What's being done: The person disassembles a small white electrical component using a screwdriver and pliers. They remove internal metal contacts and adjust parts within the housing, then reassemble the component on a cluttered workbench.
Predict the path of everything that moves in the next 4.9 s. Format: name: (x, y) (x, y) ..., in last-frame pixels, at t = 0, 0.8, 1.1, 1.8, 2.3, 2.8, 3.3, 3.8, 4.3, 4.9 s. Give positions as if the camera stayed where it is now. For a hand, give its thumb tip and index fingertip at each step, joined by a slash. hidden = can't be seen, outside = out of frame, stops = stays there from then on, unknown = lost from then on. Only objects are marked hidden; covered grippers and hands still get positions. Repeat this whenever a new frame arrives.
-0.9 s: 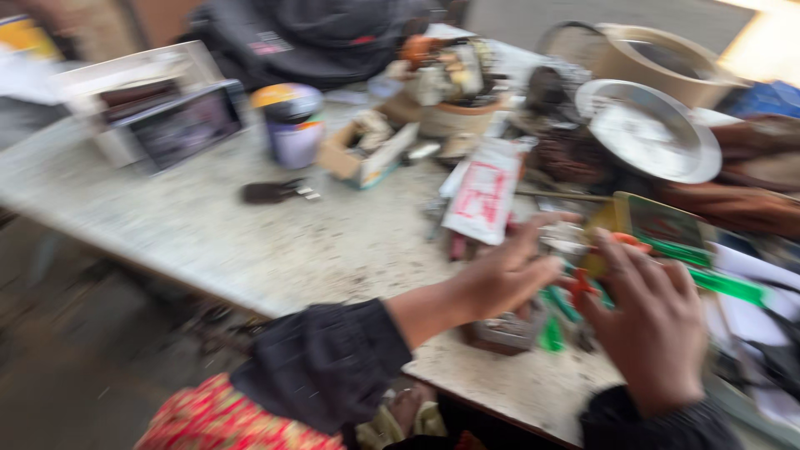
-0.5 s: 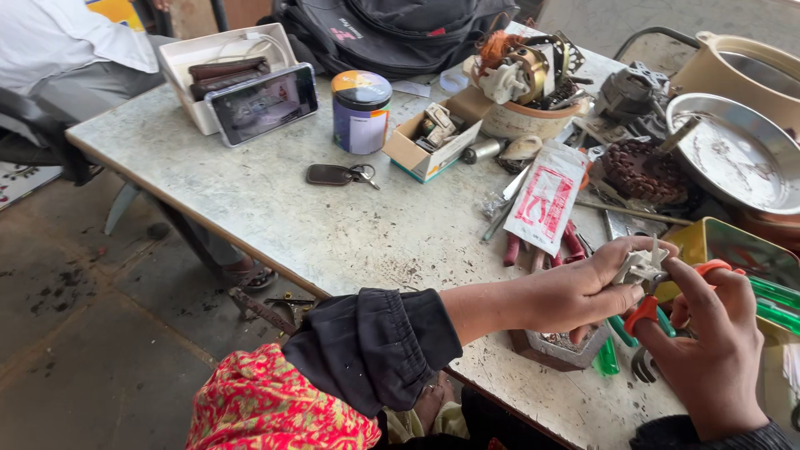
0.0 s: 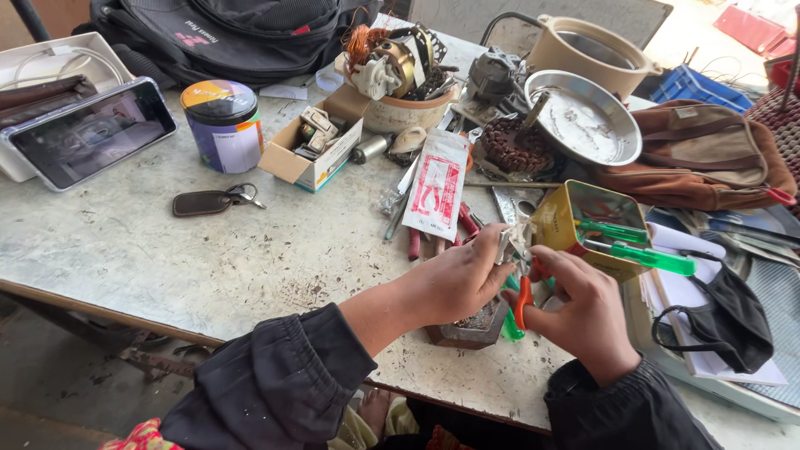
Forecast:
small white electrical component: (515, 244) (497, 236) (479, 225) (476, 225) (471, 204) (489, 184) (473, 183) (485, 210) (454, 200) (455, 203)
orange-handled scissors: (525, 281) (556, 254) (529, 278) (528, 262) (538, 232) (525, 204) (502, 197) (519, 223) (502, 251) (497, 249)
left hand: (508, 273)/(501, 234) (498, 258)/(505, 224) (472, 207)/(502, 202) (508, 236)/(504, 219) (499, 210)/(497, 208) (511, 191)/(519, 183) (500, 191)/(503, 179) (501, 199)/(508, 193) (444, 152)/(487, 182) (454, 158)/(486, 185)
right hand: (510, 298)/(529, 250) (534, 277)/(527, 254) (503, 297)/(542, 238) (516, 287)/(540, 225) (536, 264)/(556, 220) (516, 235)/(520, 208) (522, 243)/(538, 206) (510, 251)/(525, 183) (495, 262)/(490, 209) (483, 262)/(485, 215)

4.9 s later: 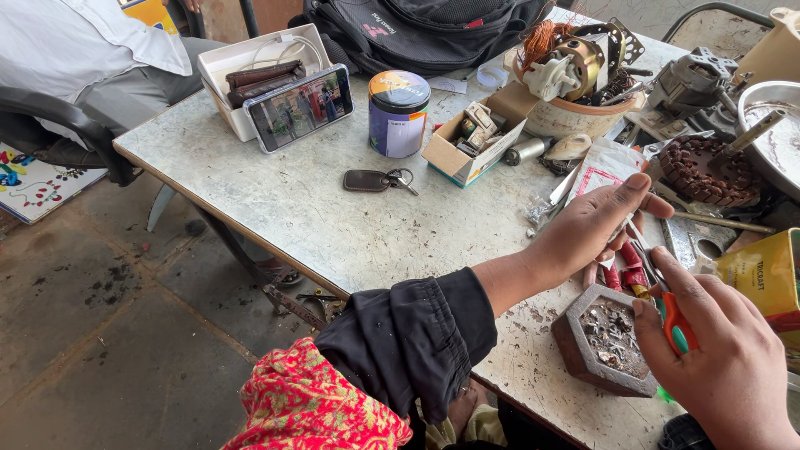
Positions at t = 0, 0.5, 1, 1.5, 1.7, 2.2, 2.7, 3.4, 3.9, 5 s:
small white electrical component: (620, 229) (606, 227) (593, 225) (596, 240) (598, 245) (601, 258) (587, 246) (585, 250) (574, 277) hidden
orange-handled scissors: (665, 294) (653, 294) (650, 305) (635, 311) (632, 302) (633, 307) (632, 310) (632, 310) (662, 330) (673, 307)
left hand: (635, 180)/(665, 217) (635, 185)/(652, 223) (589, 161)/(628, 217) (619, 190)/(626, 228) (620, 197)/(620, 234) (626, 196)/(621, 236) (611, 186)/(618, 248) (615, 198)/(611, 256) (625, 250)/(612, 291) (635, 235)/(642, 264)
right hand: (642, 304)/(659, 251) (637, 306)/(647, 257) (632, 315)/(640, 264) (630, 312)/(630, 260) (628, 313)/(627, 264) (622, 317)/(623, 269) (618, 319)/(619, 265) (620, 322)/(621, 268) (655, 346)/(624, 296) (689, 319)/(645, 279)

